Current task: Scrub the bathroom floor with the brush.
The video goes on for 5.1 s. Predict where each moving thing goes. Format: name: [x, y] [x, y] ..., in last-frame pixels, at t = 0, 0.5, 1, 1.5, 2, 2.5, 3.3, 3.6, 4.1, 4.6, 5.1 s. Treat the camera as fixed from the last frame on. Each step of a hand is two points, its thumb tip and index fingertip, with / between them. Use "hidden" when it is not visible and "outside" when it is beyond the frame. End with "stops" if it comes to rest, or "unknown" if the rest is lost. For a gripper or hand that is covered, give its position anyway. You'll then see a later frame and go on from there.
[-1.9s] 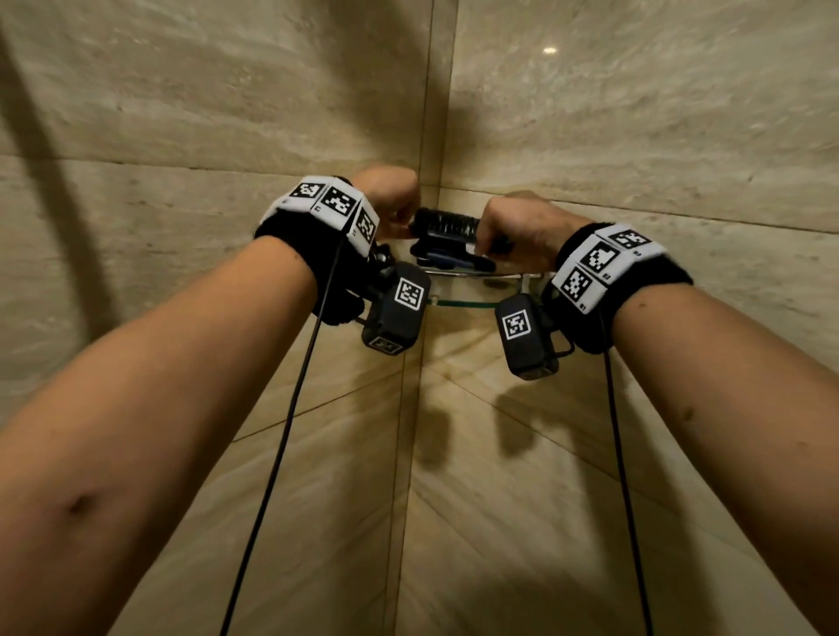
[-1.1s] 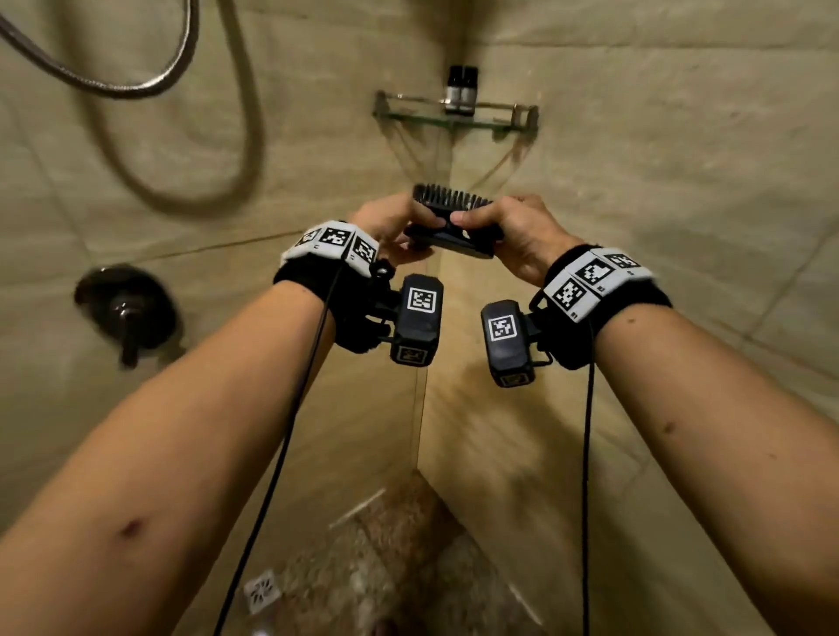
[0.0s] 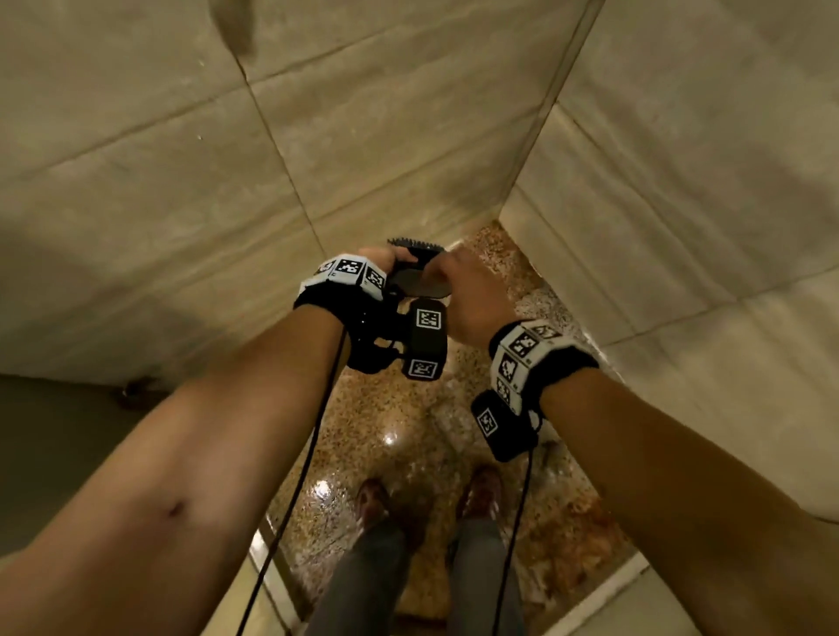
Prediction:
black scrub brush with gray handle: [418, 268] [483, 238] [479, 258] [461, 303] [428, 314] [418, 321] [452, 321] [459, 331] [445, 345] [446, 351] [461, 337]
left hand: [418, 264]/[416, 272] [484, 223]/[482, 236] [433, 244]/[433, 253] [427, 286]/[427, 289] [423, 295]/[423, 296] [408, 309]/[409, 305] [431, 310]/[436, 304] [436, 311]/[441, 307] [439, 315]/[443, 310] [449, 316]/[449, 313] [456, 326]/[455, 323]
right hand: [434, 314]/[427, 281] [485, 262]/[493, 228] [469, 261]/[488, 244] [451, 302]/[470, 290] [426, 319]/[431, 306] [418, 323]/[424, 310] [446, 326]/[457, 309] [451, 339]/[465, 320] [448, 346]/[454, 327] [446, 355]/[447, 337] [455, 346]/[461, 327]

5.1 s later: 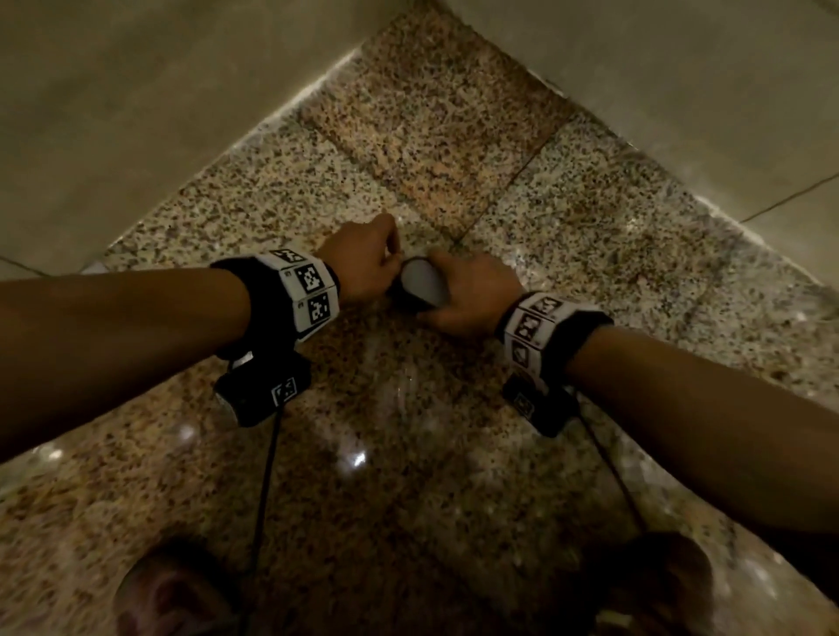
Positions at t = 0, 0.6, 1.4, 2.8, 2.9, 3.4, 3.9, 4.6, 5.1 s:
black scrub brush with gray handle: [423, 285] [414, 243] [459, 243] [385, 185] [336, 223] [282, 263] [281, 192] [285, 130] [305, 98]
left hand: [403, 254]/[396, 247] [350, 229]/[347, 221] [392, 201]/[396, 192] [287, 188]/[283, 158] [266, 193]/[257, 154] [224, 184]/[212, 152] [182, 169]/[188, 164] [150, 60]/[160, 53] [120, 75]/[131, 82]
right hand: [414, 313]/[418, 258] [406, 272]/[414, 222] [463, 269]/[476, 221] [365, 199]/[387, 144] [324, 233]/[336, 177] [262, 273]/[288, 227] [259, 199]/[280, 176] [256, 132]/[294, 98] [285, 110]/[330, 82]

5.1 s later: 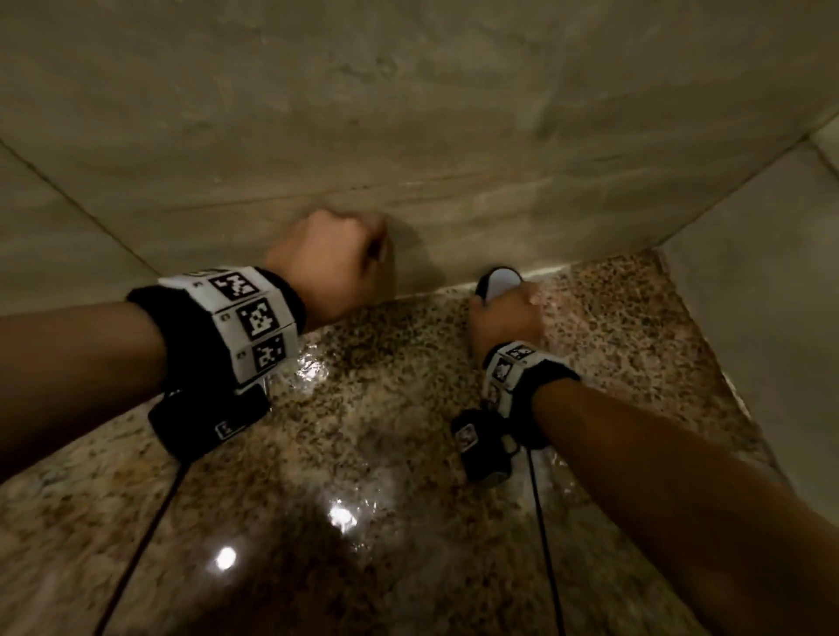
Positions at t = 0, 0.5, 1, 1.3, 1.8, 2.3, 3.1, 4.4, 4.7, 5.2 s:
black scrub brush with gray handle: [499, 288] [532, 288] [496, 294] [464, 293] [479, 294] [512, 289] [373, 314] [364, 380] [430, 353] [500, 290]
left hand: [381, 260]/[384, 259] [428, 305]/[429, 297] [421, 305]/[427, 275] [450, 309]/[451, 277] [462, 318]/[458, 303] [429, 302]/[424, 273] [345, 316]/[338, 294] [358, 303]/[344, 303] [420, 322]/[408, 309] [480, 321]/[463, 311]
right hand: [478, 291]/[528, 285] [512, 299]/[545, 282] [509, 315]/[528, 285] [458, 309]/[465, 283] [480, 281]/[485, 290] [527, 276]/[528, 282] [384, 300]/[389, 306] [378, 344]/[382, 352] [439, 333]/[441, 340] [508, 275]/[513, 283]

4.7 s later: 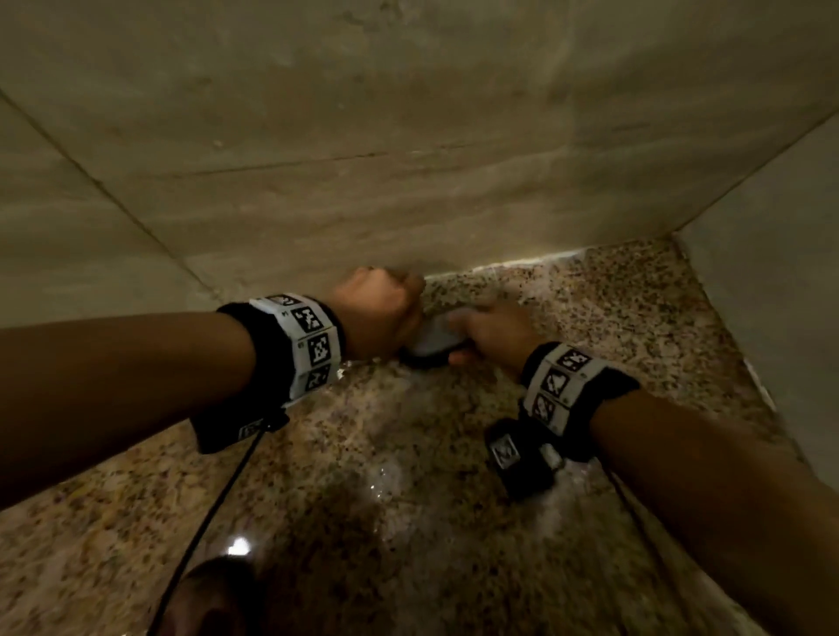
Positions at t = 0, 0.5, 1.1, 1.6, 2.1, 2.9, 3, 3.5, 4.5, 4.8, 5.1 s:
black scrub brush with gray handle: [439, 337] [512, 275] [597, 262] [514, 271] [505, 274] [533, 274] [568, 267] [627, 263] [637, 275] [620, 260] [625, 260]
left hand: [428, 302]/[416, 290] [490, 304]/[473, 295] [559, 277]/[557, 243] [517, 279]/[498, 270] [492, 271]/[467, 271] [483, 285]/[472, 256] [492, 287]/[488, 247] [486, 305]/[480, 262] [581, 280]/[577, 244] [616, 262]/[609, 231] [631, 257]/[619, 233]
right hand: [448, 317]/[450, 324] [520, 259]/[526, 268] [618, 248]/[614, 258] [518, 253]/[513, 273] [530, 253]/[527, 261] [551, 254]/[552, 263] [582, 251]/[577, 263] [647, 257]/[651, 261] [639, 289]/[657, 268] [615, 271]/[648, 264] [620, 271]/[653, 266]

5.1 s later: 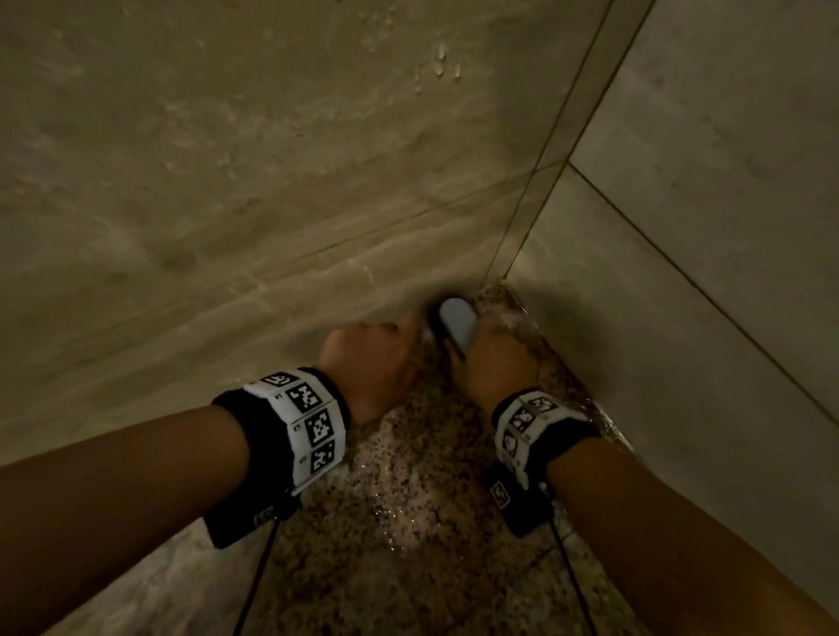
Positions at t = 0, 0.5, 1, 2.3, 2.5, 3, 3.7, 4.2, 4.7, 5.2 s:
black scrub brush with gray handle: [456, 325] [452, 328] [396, 406] [407, 440] [422, 396] [471, 363] [507, 330] [502, 311] [510, 325] [500, 325]
left hand: [423, 348]/[412, 320] [377, 345]/[380, 330] [420, 341]/[419, 318] [392, 349]/[386, 334] [357, 356]/[352, 343] [398, 326]/[394, 297] [516, 281]/[516, 254] [518, 257]/[523, 237] [511, 230]/[519, 217] [541, 273]/[528, 250]
right hand: [451, 341]/[487, 323] [448, 357]/[473, 336] [392, 387]/[392, 363] [409, 467]/[420, 395] [417, 422]/[449, 362] [448, 379]/[489, 348] [495, 351]/[525, 323] [476, 325]/[505, 307] [498, 357]/[532, 311] [490, 310]/[514, 301]

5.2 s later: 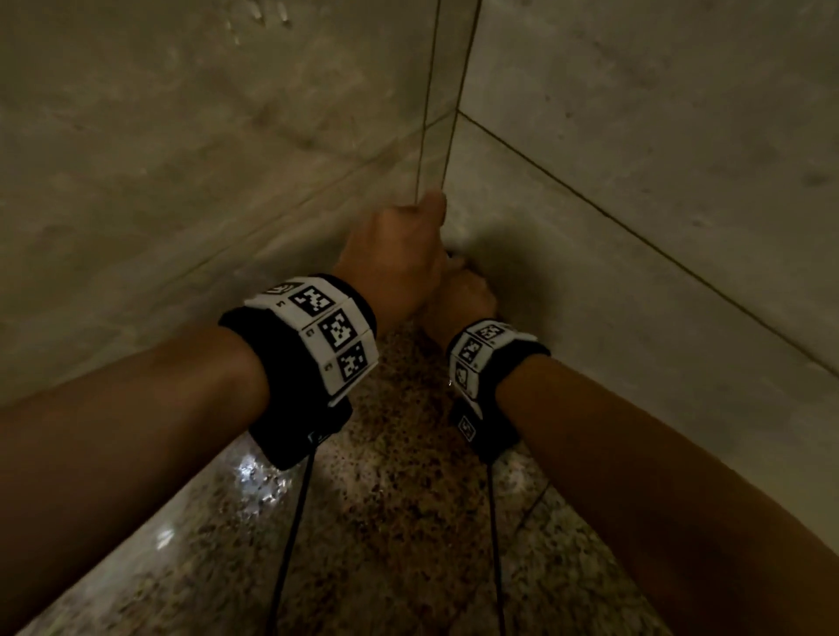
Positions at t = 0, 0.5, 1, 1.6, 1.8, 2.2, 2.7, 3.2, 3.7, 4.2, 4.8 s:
black scrub brush with gray handle: [435, 299] [426, 302] [386, 312] [386, 447] [504, 340] [509, 403] [448, 492] [562, 416] [523, 352] [526, 351] [562, 383]
left hand: [458, 236]/[440, 215] [417, 233]/[416, 218] [409, 211]/[414, 204] [386, 296]/[398, 280] [435, 332]/[446, 310] [472, 326]/[470, 300] [517, 305]/[516, 286] [512, 328]/[505, 306] [507, 310]/[498, 282] [492, 306]/[487, 274] [499, 318]/[493, 289]
right hand: [423, 286]/[445, 270] [420, 327]/[445, 300] [384, 345]/[400, 322] [403, 465]/[405, 409] [468, 365]/[503, 348] [505, 435]/[526, 396] [474, 533]/[467, 459] [554, 437]/[595, 408] [524, 383]/[552, 358] [517, 379]/[551, 361] [549, 399]/[589, 391]

